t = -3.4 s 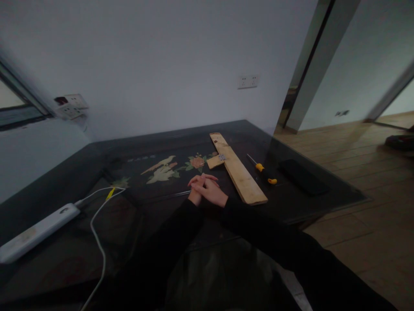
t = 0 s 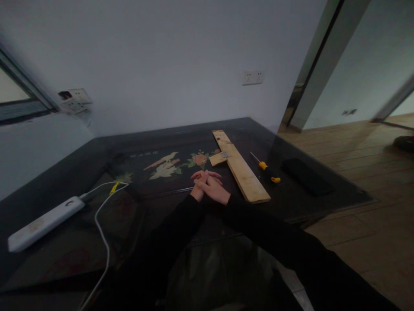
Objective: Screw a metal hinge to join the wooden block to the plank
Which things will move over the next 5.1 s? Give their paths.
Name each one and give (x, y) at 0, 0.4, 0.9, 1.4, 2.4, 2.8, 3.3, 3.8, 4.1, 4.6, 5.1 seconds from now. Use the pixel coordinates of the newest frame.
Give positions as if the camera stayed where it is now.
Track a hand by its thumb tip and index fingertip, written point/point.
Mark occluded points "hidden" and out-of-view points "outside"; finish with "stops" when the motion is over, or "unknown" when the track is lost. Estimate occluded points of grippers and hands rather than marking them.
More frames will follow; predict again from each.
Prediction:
long wooden plank: (239, 167) (239, 167) (239, 167) (239, 167) (235, 168) (234, 169) (232, 169) (223, 182) (218, 184) stops
small wooden block: (216, 159) (216, 159) (216, 159) (216, 159) (216, 159) (216, 159) (216, 159) (204, 171) (202, 174) stops
left hand: (209, 170)/(219, 178) (209, 170)/(219, 177) (209, 169)/(220, 176) (207, 167)/(212, 161) (209, 172)/(209, 173) (209, 174)/(209, 173) (207, 174)/(207, 173) (199, 172)/(200, 170) (199, 173)/(200, 170) (199, 172)/(200, 169) (196, 176)/(198, 169)

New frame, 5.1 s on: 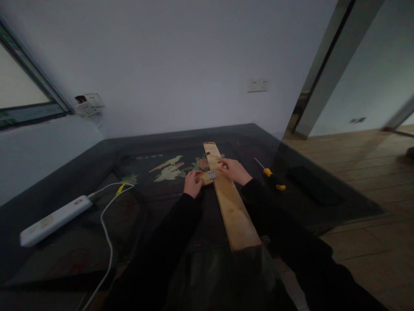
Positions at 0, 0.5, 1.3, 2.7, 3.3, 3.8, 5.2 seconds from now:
right hand: (218, 169)/(218, 164) (214, 172)/(213, 170) (211, 177)/(211, 172) (212, 179)/(213, 172) (210, 178)/(210, 172) stops

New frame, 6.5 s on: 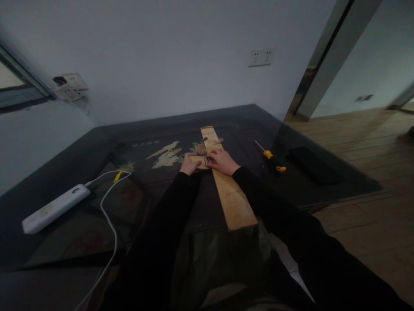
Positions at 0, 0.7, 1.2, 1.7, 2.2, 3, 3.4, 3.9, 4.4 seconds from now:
small wooden block: (199, 162) (199, 162) (199, 162) (199, 162) (198, 162) (195, 161) (193, 161) (186, 164) (186, 164)

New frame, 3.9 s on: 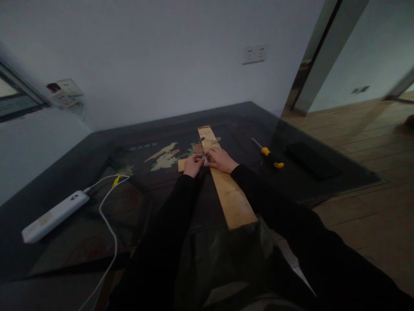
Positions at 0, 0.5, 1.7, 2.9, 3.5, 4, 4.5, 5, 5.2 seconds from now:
small metal hinge: (205, 159) (206, 160) (207, 158) (209, 156) (210, 162) stops
left hand: (204, 160)/(204, 157) (203, 160)/(203, 156) (204, 159)/(203, 154) (207, 156)/(206, 152) (211, 161)/(209, 157) (213, 161)/(209, 158) stops
right hand: (205, 165)/(206, 156) (207, 164)/(208, 158) (207, 162)/(207, 156) (209, 161)/(207, 154) (212, 166)/(210, 159) (212, 168)/(209, 159) (210, 160)/(208, 160) (209, 150)/(210, 150) (215, 150)/(213, 148)

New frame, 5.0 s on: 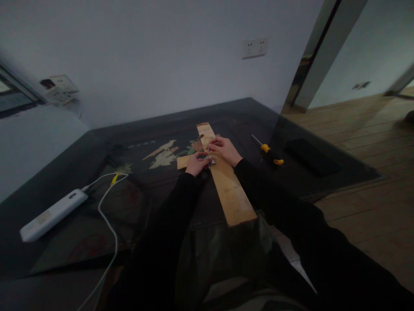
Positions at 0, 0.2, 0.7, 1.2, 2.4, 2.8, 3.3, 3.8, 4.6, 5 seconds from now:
left hand: (214, 159)/(208, 156) (214, 159)/(209, 156) (213, 158)/(210, 157) (212, 159)/(209, 158) (207, 152)/(205, 155) (213, 156)/(211, 158) (215, 160)/(212, 161) (213, 159)/(209, 162) (216, 162)/(211, 163) (214, 162)/(213, 163)
right hand: (208, 147)/(209, 147) (214, 147)/(212, 145) (210, 159)/(212, 158) (209, 163)/(210, 161) (211, 152)/(215, 157) (212, 152)/(218, 158) (212, 153)/(216, 156) (212, 160)/(215, 157) (212, 153)/(214, 154) (214, 149)/(215, 151)

